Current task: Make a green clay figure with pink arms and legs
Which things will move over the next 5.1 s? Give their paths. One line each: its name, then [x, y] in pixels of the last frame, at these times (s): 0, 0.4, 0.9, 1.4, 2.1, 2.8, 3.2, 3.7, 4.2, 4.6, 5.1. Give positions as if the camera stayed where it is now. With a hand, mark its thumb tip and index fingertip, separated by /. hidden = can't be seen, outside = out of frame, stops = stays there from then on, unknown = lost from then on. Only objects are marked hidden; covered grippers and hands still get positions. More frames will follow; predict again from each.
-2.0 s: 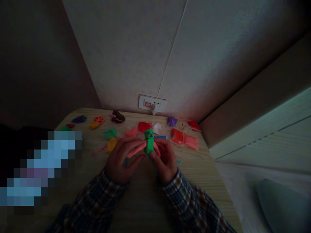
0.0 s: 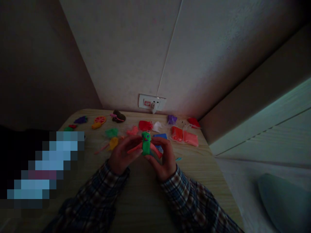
green clay figure with pink arms: [146, 144] [147, 142] [154, 138] [146, 142] [134, 135] [133, 137] [134, 139] [122, 133] [123, 138] [124, 142] [129, 146]
teal plastic clay knife: hidden hidden [154, 157] [154, 157] [154, 157] [154, 157] [154, 157] [147, 147] [147, 147] [150, 145] [165, 143]
left hand: [142, 149]/[144, 139] [142, 150]/[143, 137] [138, 149]/[138, 141] [141, 150]/[142, 140] [129, 140]/[130, 133] [132, 142]/[130, 130] [133, 147]/[133, 133] [121, 139]/[118, 129] unknown
right hand: [144, 156]/[152, 141] [146, 154]/[153, 140] [153, 147]/[160, 137] [147, 153]/[155, 139] [151, 148]/[149, 148] [150, 148]/[149, 149] [150, 149]/[149, 151] [151, 151]/[153, 152] [154, 151]/[156, 153] [156, 148]/[157, 152] [159, 147]/[159, 147]

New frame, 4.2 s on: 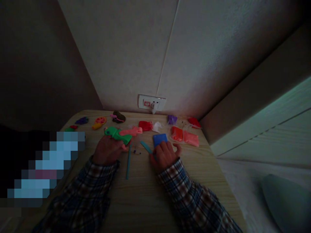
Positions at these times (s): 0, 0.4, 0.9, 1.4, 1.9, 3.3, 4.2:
green clay figure with pink arms: [123, 138] [123, 142] [128, 146] [133, 151] [137, 153] [136, 155] [138, 157]
teal plastic clay knife: [147, 148] [149, 145] [164, 143] [174, 139] [174, 139] [167, 149] [166, 156]
right hand: [153, 151]/[155, 153] [156, 149]/[156, 153] [158, 147]/[158, 147] [166, 139]/[168, 140] [171, 139]/[168, 139] [162, 149]/[157, 156] [155, 155]/[153, 162]

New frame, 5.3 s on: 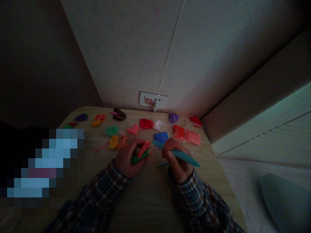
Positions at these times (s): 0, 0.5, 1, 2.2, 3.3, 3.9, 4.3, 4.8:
teal plastic clay knife: [176, 153] [175, 156] [176, 157] [180, 147] [192, 147] [182, 152] [182, 152] [181, 147]
right hand: [167, 151]/[162, 159] [164, 154]/[161, 163] [165, 154]/[162, 164] [174, 147]/[167, 155] [186, 147]/[173, 152] [173, 152]/[169, 161] [173, 151]/[169, 161] [174, 146]/[169, 156]

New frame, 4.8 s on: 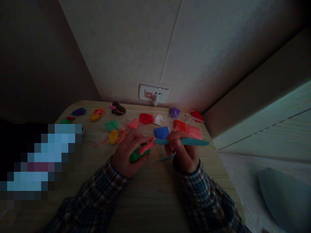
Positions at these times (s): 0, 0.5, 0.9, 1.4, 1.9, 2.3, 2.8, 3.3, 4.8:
green clay figure with pink arms: [139, 152] [140, 153] [138, 149] [143, 148] [140, 145] [136, 145] [136, 143] [136, 142] [123, 134]
teal plastic clay knife: [183, 141] [181, 140] [194, 138] [173, 141] [153, 146] stops
left hand: [145, 151]/[153, 140] [147, 153]/[153, 141] [146, 149]/[149, 137] [146, 150]/[149, 137] [139, 142]/[143, 133] [144, 147]/[142, 134] [143, 147]/[139, 134] [144, 147]/[139, 137] [133, 135]/[127, 126]
right hand: [176, 139]/[170, 150] [174, 139]/[169, 149] [189, 136]/[178, 143] [164, 137]/[158, 133] [157, 145]/[151, 137] [158, 143]/[152, 133] [152, 145]/[155, 139] [155, 144]/[157, 146] [159, 139]/[156, 136]

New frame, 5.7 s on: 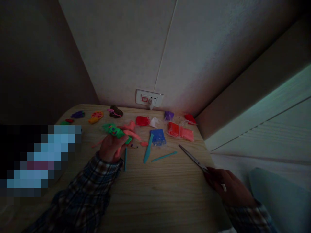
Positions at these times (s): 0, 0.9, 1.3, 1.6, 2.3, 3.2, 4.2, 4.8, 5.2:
green clay figure with pink arms: [119, 133] [122, 123] [130, 125] [132, 126] [138, 127] [140, 129] [125, 123] [126, 127] [125, 128]
red-handled scissors: [204, 168] [175, 141] [175, 148] [171, 148] [171, 148] [172, 149] [170, 143] [172, 143] [174, 138]
small pink clay scrap: [144, 144] [144, 144] [144, 144] [144, 144] [144, 144] [144, 144] [144, 144] [144, 144] [147, 137]
left hand: [130, 136]/[126, 129] [129, 126]/[129, 122] [138, 133]/[135, 126] [139, 135]/[136, 127] [142, 134]/[142, 128] [143, 135]/[143, 130] [130, 123]/[131, 124] [129, 126]/[130, 123] [126, 129]/[126, 124]
right hand: [210, 177]/[208, 171] [177, 154]/[180, 146] [181, 161]/[183, 154] [177, 162]/[182, 155] [175, 161]/[181, 153] [176, 161]/[183, 154] [176, 150]/[180, 147] [178, 146]/[178, 143] [180, 144]/[182, 140]

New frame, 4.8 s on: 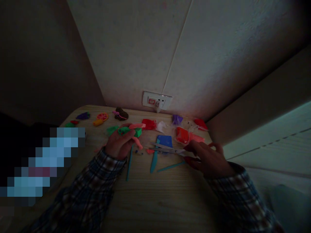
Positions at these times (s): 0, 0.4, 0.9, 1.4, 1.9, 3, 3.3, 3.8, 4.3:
green clay figure with pink arms: [131, 132] [131, 134] [129, 132] [134, 152] [141, 172] [128, 153] [128, 142] [125, 146] [129, 149]
red-handled scissors: [182, 152] [185, 147] [182, 150] [185, 152] [186, 163] [191, 166] [173, 160] [166, 158] [166, 160]
small pink clay scrap: [151, 151] [153, 143] [148, 145] [154, 143] [154, 160] [147, 167] stops
left hand: [135, 132]/[135, 127] [131, 135]/[132, 128] [131, 134]/[130, 126] [138, 161]/[142, 146] [141, 181]/[154, 161] [134, 167]/[135, 150] [137, 149]/[133, 136] [135, 146]/[132, 137] [138, 149]/[135, 140]
right hand: [188, 155]/[188, 151] [190, 153]/[192, 148] [186, 156]/[189, 152] [190, 160]/[194, 156] [191, 173]/[196, 169] [185, 181]/[191, 170] [176, 174]/[179, 161] [170, 172]/[171, 160] [168, 173]/[171, 165]

